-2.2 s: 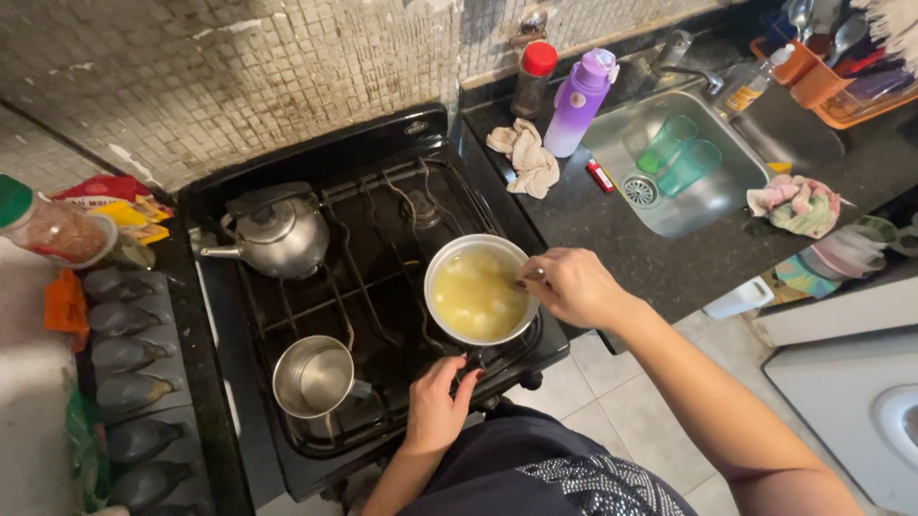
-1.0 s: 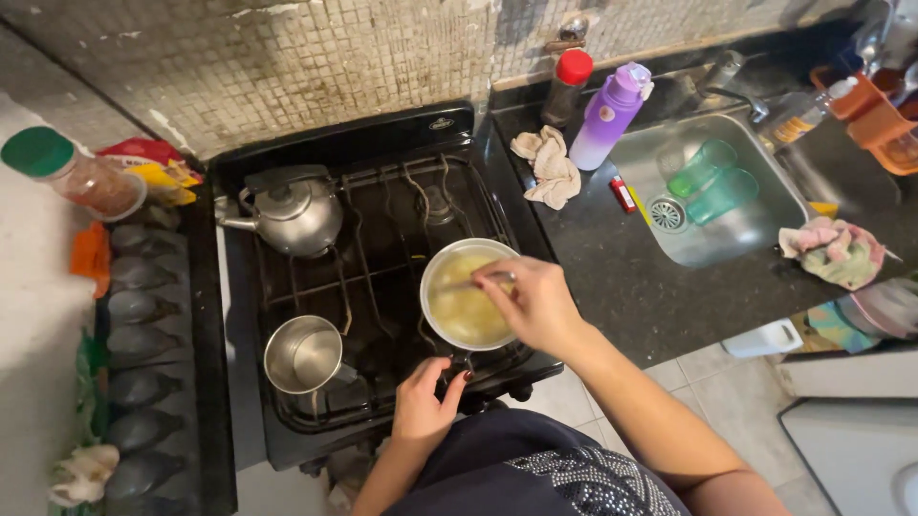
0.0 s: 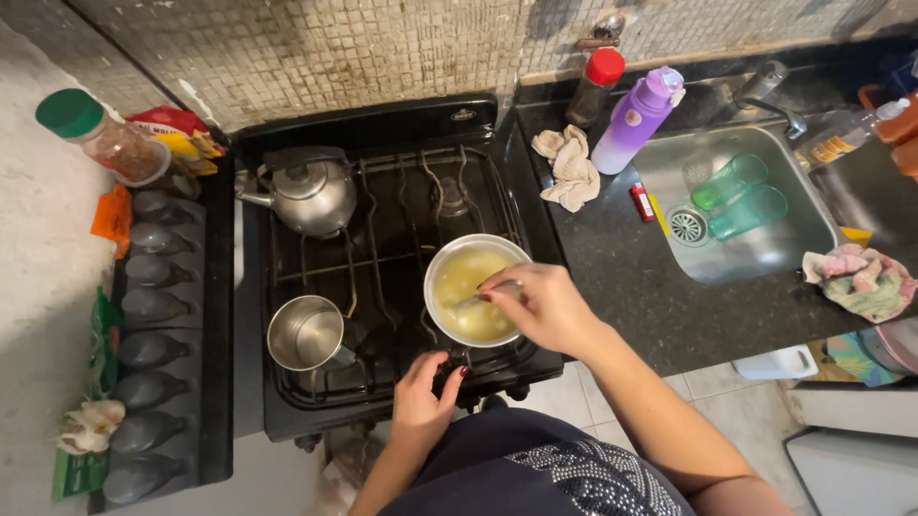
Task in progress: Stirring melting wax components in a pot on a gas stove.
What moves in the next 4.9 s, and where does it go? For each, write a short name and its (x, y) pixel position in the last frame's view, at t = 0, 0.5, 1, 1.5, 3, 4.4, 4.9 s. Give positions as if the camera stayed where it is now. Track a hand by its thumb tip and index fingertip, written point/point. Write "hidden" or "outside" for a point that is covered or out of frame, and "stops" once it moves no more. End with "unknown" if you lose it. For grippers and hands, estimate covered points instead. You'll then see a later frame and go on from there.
metal table knife: (486, 297) (510, 272) (504, 316) (505, 287) (505, 297) (510, 291) (500, 304)
right hand: (492, 296)/(484, 289) (513, 274)/(510, 266) (501, 314)/(501, 310) (504, 290)/(501, 285) (502, 301)/(501, 295) (513, 293)/(508, 288) (498, 309)/(495, 303)

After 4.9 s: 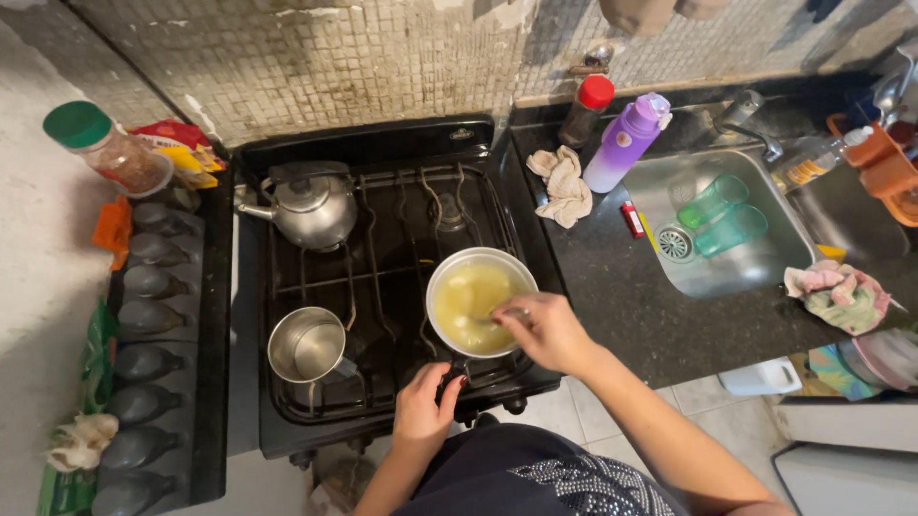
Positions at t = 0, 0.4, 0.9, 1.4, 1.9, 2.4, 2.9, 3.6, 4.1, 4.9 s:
metal table knife: (502, 315) (515, 301) (518, 294) (493, 303) (530, 277) (524, 316) (522, 287) (542, 282) (517, 320) (535, 287)
right hand: (500, 320)/(498, 314) (515, 301)/(513, 296) (520, 300)/(519, 292) (492, 305)/(491, 302) (532, 280)/(529, 274) (532, 315)/(529, 309) (525, 289)/(522, 284) (548, 281)/(545, 278) (516, 316)/(518, 313) (542, 289)/(539, 284)

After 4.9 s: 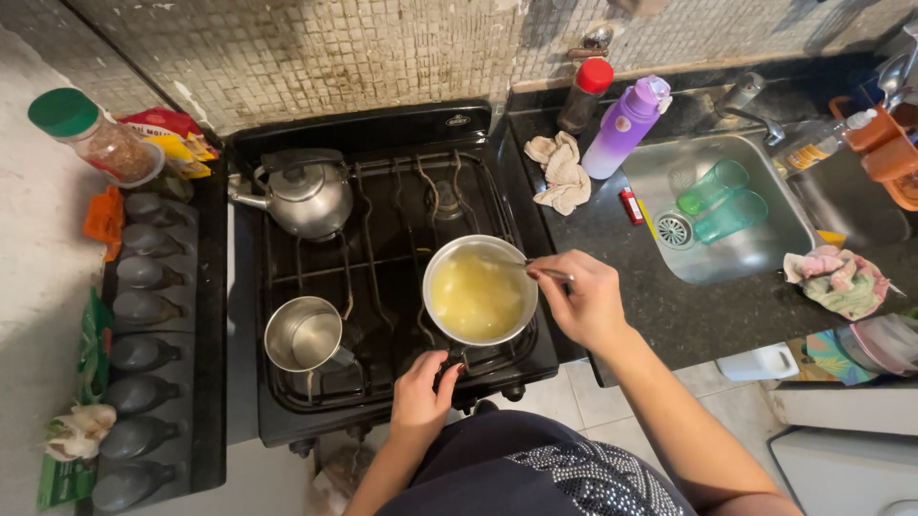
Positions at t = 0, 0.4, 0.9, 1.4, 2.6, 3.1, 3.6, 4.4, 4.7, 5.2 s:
metal table knife: (531, 269) (514, 294) (527, 291) (535, 278) (516, 297) (530, 266) (513, 315) (526, 279) (546, 263) (531, 290)
right hand: (537, 272)/(535, 267) (524, 291)/(520, 286) (527, 292)/(528, 292) (539, 280)/(537, 272) (515, 297)/(512, 294) (536, 268)/(531, 263) (521, 310)/(518, 307) (537, 282)/(534, 276) (558, 265)/(555, 262) (537, 280)/(535, 281)

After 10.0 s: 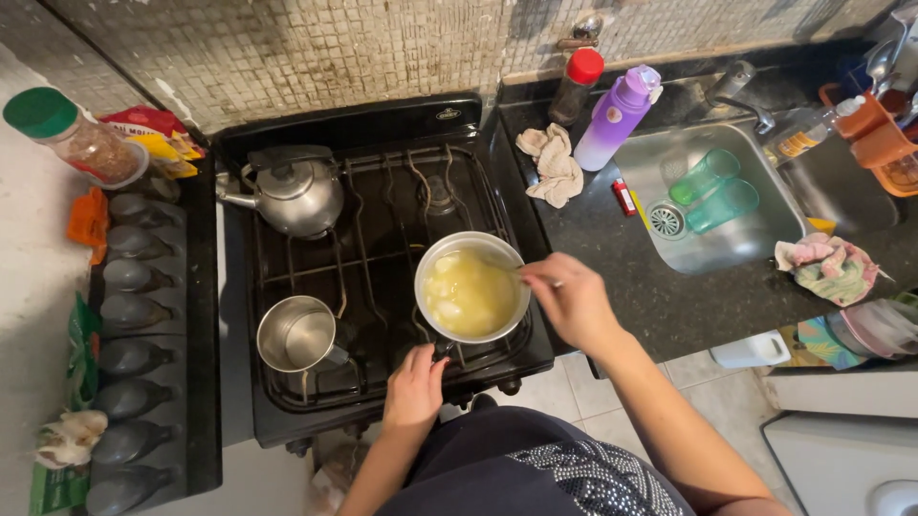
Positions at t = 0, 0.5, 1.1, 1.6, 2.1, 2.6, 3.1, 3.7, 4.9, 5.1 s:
metal table knife: (525, 274) (529, 298) (512, 287) (513, 267) (495, 276) (492, 286) (491, 291) (507, 262) (507, 305) (504, 307)
right hand: (530, 280)/(525, 272) (545, 308)/(539, 297) (522, 300)/(515, 289) (525, 272)/(522, 268) (513, 285)/(510, 279) (510, 297)/(509, 289) (509, 299)/(509, 292) (506, 265)/(510, 261) (504, 306)/(507, 300) (506, 302)/(508, 295)

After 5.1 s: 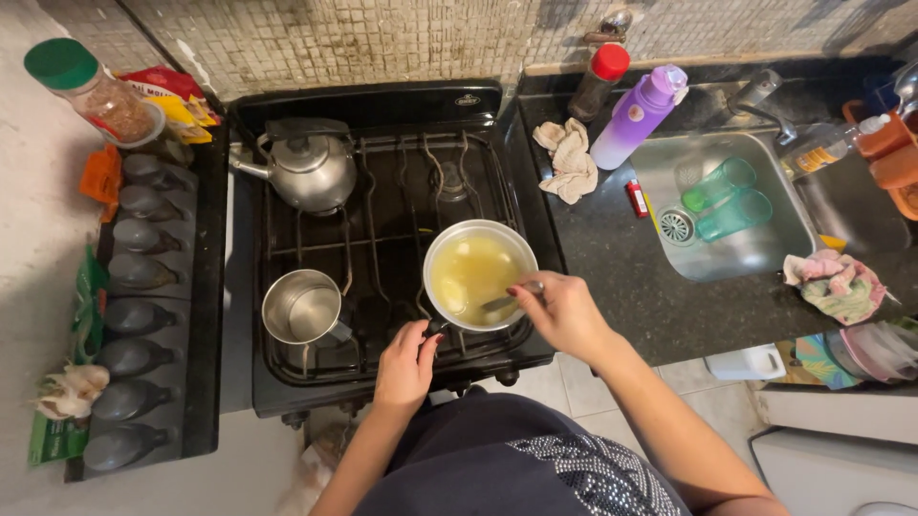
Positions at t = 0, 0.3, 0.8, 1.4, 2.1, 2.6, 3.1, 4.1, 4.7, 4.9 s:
metal table knife: (512, 297) (531, 259) (510, 296) (505, 268) (520, 263) (517, 287) (525, 285) (517, 282) (535, 275) (545, 269)
right hand: (514, 292)/(517, 286) (534, 257)/(536, 253) (510, 297)/(513, 291) (508, 272)/(510, 267) (524, 268)/(525, 263) (545, 282)/(537, 281) (526, 286)/(527, 283) (522, 282)/(522, 279) (576, 266)/(564, 271) (571, 267)/(565, 269)

